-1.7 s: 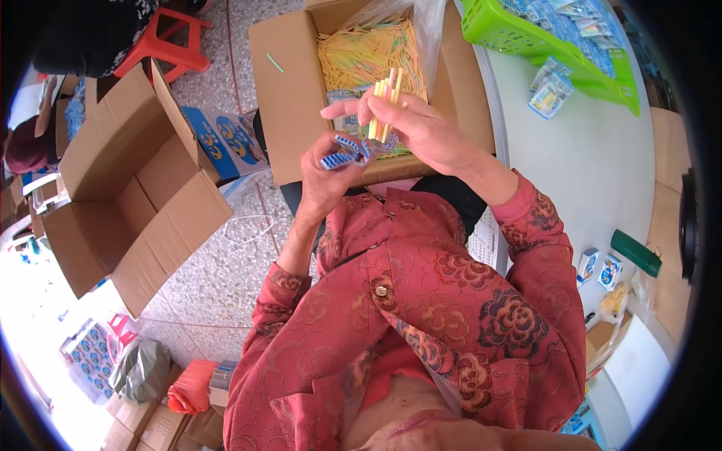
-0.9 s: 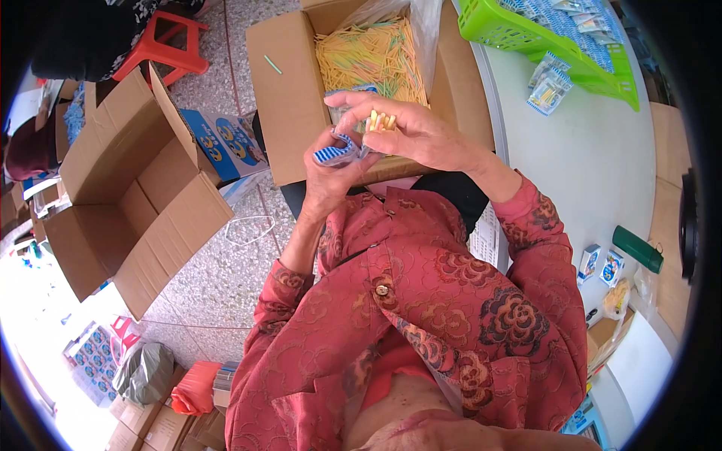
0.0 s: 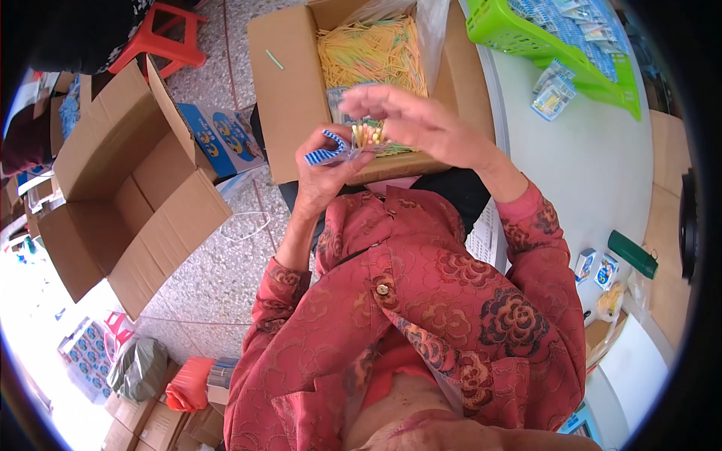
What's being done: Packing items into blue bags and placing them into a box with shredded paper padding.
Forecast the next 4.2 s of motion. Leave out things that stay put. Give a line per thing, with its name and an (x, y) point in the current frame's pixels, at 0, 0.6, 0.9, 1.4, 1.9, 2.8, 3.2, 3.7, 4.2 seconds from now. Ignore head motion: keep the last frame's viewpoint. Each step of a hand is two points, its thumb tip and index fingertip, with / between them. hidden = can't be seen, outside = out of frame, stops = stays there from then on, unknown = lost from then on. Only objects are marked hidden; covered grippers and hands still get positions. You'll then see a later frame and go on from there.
stack of clear blue-striped bags: (327, 151) (330, 147) (335, 142) (299, 149) (308, 154) (321, 159) (336, 154) (334, 158) (341, 155)
clear blue-striped bag: (368, 139) (379, 135) (383, 132) (341, 131) (349, 135) (364, 145) (379, 141) (379, 145) (386, 145)
bunch of pastel sticks: (369, 134) (379, 144) (366, 142) (345, 138) (352, 141) (365, 149) hidden hidden hidden
single yellow stick: hidden hidden hidden hidden hidden hidden (405, 114) (404, 114) (390, 126)
left hand: (369, 157)/(351, 142) (376, 156)/(358, 140) (379, 152)/(362, 135) (343, 147)/(325, 135) (351, 153)/(333, 145) (361, 160)/(343, 152) (375, 156)/(359, 146) (375, 161)/(359, 149) (381, 164)/(366, 149)
right hand: (387, 129)/(350, 103) (392, 145)/(384, 122) (391, 147)/(384, 127) (391, 112)/(389, 105) (397, 127)/(397, 122) (398, 100)/(396, 99) (420, 109)/(419, 103) (419, 109)/(418, 105) (398, 126)/(400, 122)

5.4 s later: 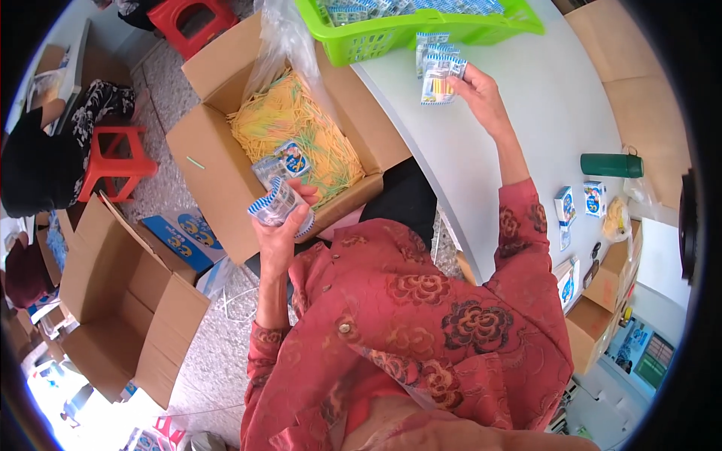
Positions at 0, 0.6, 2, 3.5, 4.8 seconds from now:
stack of clear blue-striped bags: (278, 206) (296, 195) (261, 219) (264, 229) (237, 212)
clear blue-striped bag: hidden hidden (285, 204) (283, 221) (258, 189)
left hand: (307, 208)/(294, 183) (312, 199)/(308, 176) (296, 222)/(280, 205) (291, 225)/(270, 215) (265, 200)/(244, 197)
right hand: (448, 80)/(441, 72) (398, 109)/(397, 85) (287, 206)/(278, 192) (292, 234)/(288, 231) (282, 129)/(288, 123)

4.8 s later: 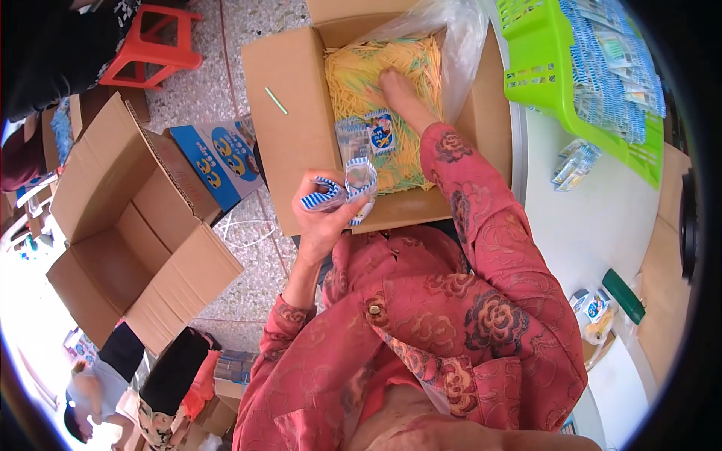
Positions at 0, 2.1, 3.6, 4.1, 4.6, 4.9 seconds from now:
stack of clear blue-striped bags: (324, 196) (366, 231) (365, 233) (356, 238) (358, 239) (364, 229)
clear blue-striped bag: (361, 180) (405, 215) (409, 215) (402, 219) (415, 226) (488, 199)
bunch of pastel sticks: hidden (443, 233) (441, 273) (413, 206) (412, 227) (486, 218)
left hand: (364, 198)/(339, 182) (397, 242)/(380, 224) (402, 244)/(387, 226) (401, 246)/(384, 228) (407, 252)/(388, 230) (408, 239)/(398, 220)
right hand: (377, 86)/(386, 83) (431, 252)/(427, 233) (489, 252)/(484, 241) (456, 263)/(448, 246) (458, 245)/(453, 239) (521, 203)/(520, 195)

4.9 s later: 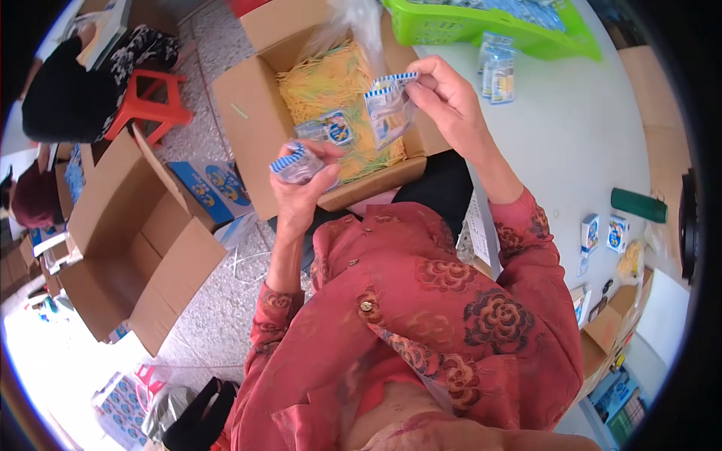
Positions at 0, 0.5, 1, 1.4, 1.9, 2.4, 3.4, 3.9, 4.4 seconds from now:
stack of clear blue-striped bags: (296, 165) (341, 168) (361, 161) (339, 167) (324, 160) (330, 149) (302, 161) (298, 165) (282, 155)
clear blue-striped bag: (390, 108) (497, 89) (503, 89) stops
bunch of pastel sticks: (390, 120) (497, 93) (504, 92) stops
left hand: (338, 167)/(322, 152) (367, 175)/(362, 147) (382, 176)/(370, 147) (359, 175)/(361, 164) (349, 168)/(346, 154) (345, 159)/(325, 136) (332, 167)/(318, 146) (327, 168)/(316, 155) (315, 156)/(301, 141)
right hand: (411, 92)/(405, 85) (513, 81)/(512, 77) (394, 144)/(384, 116) (347, 160)/(339, 147) (333, 156)/(339, 133) (339, 137)/(340, 129) (319, 157)/(312, 129) (327, 165)/(321, 148) (320, 155)/(310, 149)

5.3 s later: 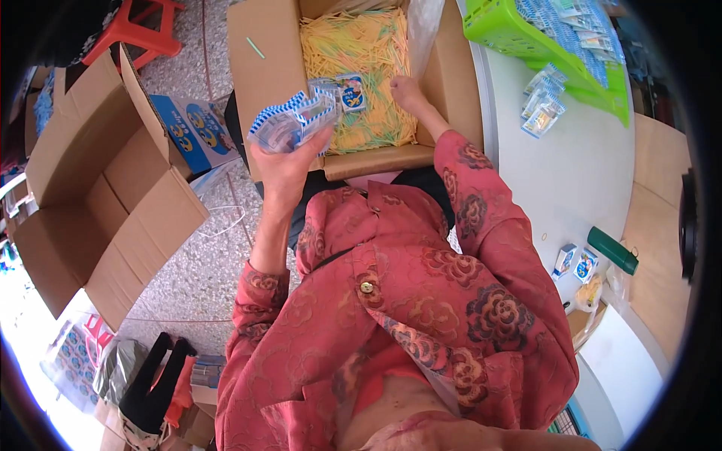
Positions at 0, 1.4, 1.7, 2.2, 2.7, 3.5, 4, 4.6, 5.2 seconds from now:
stack of clear blue-striped bags: (278, 126) (292, 128) (293, 129) (294, 134) (299, 144) (346, 136) (344, 134) stops
clear blue-striped bag: (319, 112) (334, 117) (337, 119) (336, 121) (340, 130) (379, 134) (374, 136) stops
bunch of yellow sticks: hidden hidden hidden hidden (387, 143) (425, 112) (403, 117) (385, 128) (397, 130)
left hand: (325, 129)/(309, 110) (334, 132)/(323, 116) (336, 133)/(325, 118) (338, 137)/(326, 123) (346, 150)/(333, 134) (379, 153)/(368, 134) (381, 151)/(369, 137) (381, 155)/(367, 130) (380, 152)/(366, 126)
right hand: (390, 87)/(389, 87) (378, 122)/(384, 117) (376, 121)/(380, 119) (383, 127)/(387, 126) (376, 140)/(383, 138) (415, 130)/(409, 120) (391, 143)/(391, 123) (407, 114)/(383, 112) (388, 142)/(362, 114)

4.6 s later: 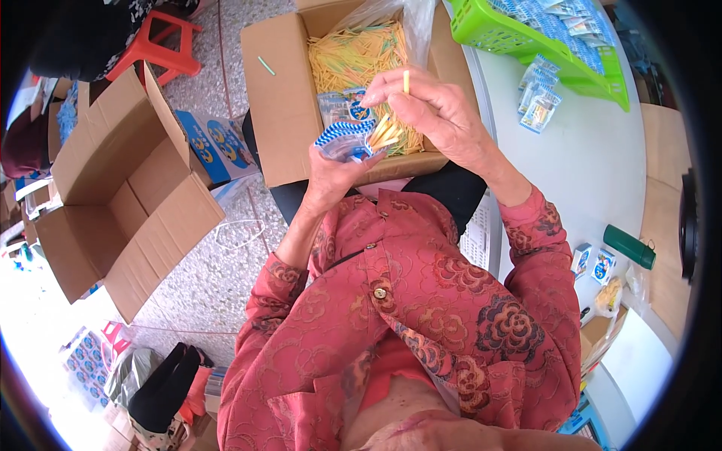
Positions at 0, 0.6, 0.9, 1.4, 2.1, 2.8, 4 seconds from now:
stack of clear blue-striped bags: (342, 140) (341, 136) (332, 137) (346, 143) (374, 143) (389, 137) (345, 140)
clear blue-striped bag: (378, 144) (374, 140) (368, 140) (383, 139) (539, 113) (535, 129) (535, 129)
bunch of yellow sticks: (386, 132) (387, 125) (374, 126) (389, 123) (533, 117) (535, 133) (535, 133)
left hand: (381, 155)/(367, 133) (378, 151)/(365, 129) (379, 153)/(368, 132) (372, 149)/(382, 135) (373, 128)/(393, 125) (409, 151)/(409, 136) (371, 145)/(362, 130)
right hand: (390, 108)/(372, 109) (375, 134)/(350, 111) (402, 122)/(379, 98) (420, 124)/(423, 115) (557, 109)/(556, 102) (470, 130)/(471, 117) (390, 146)/(389, 123)

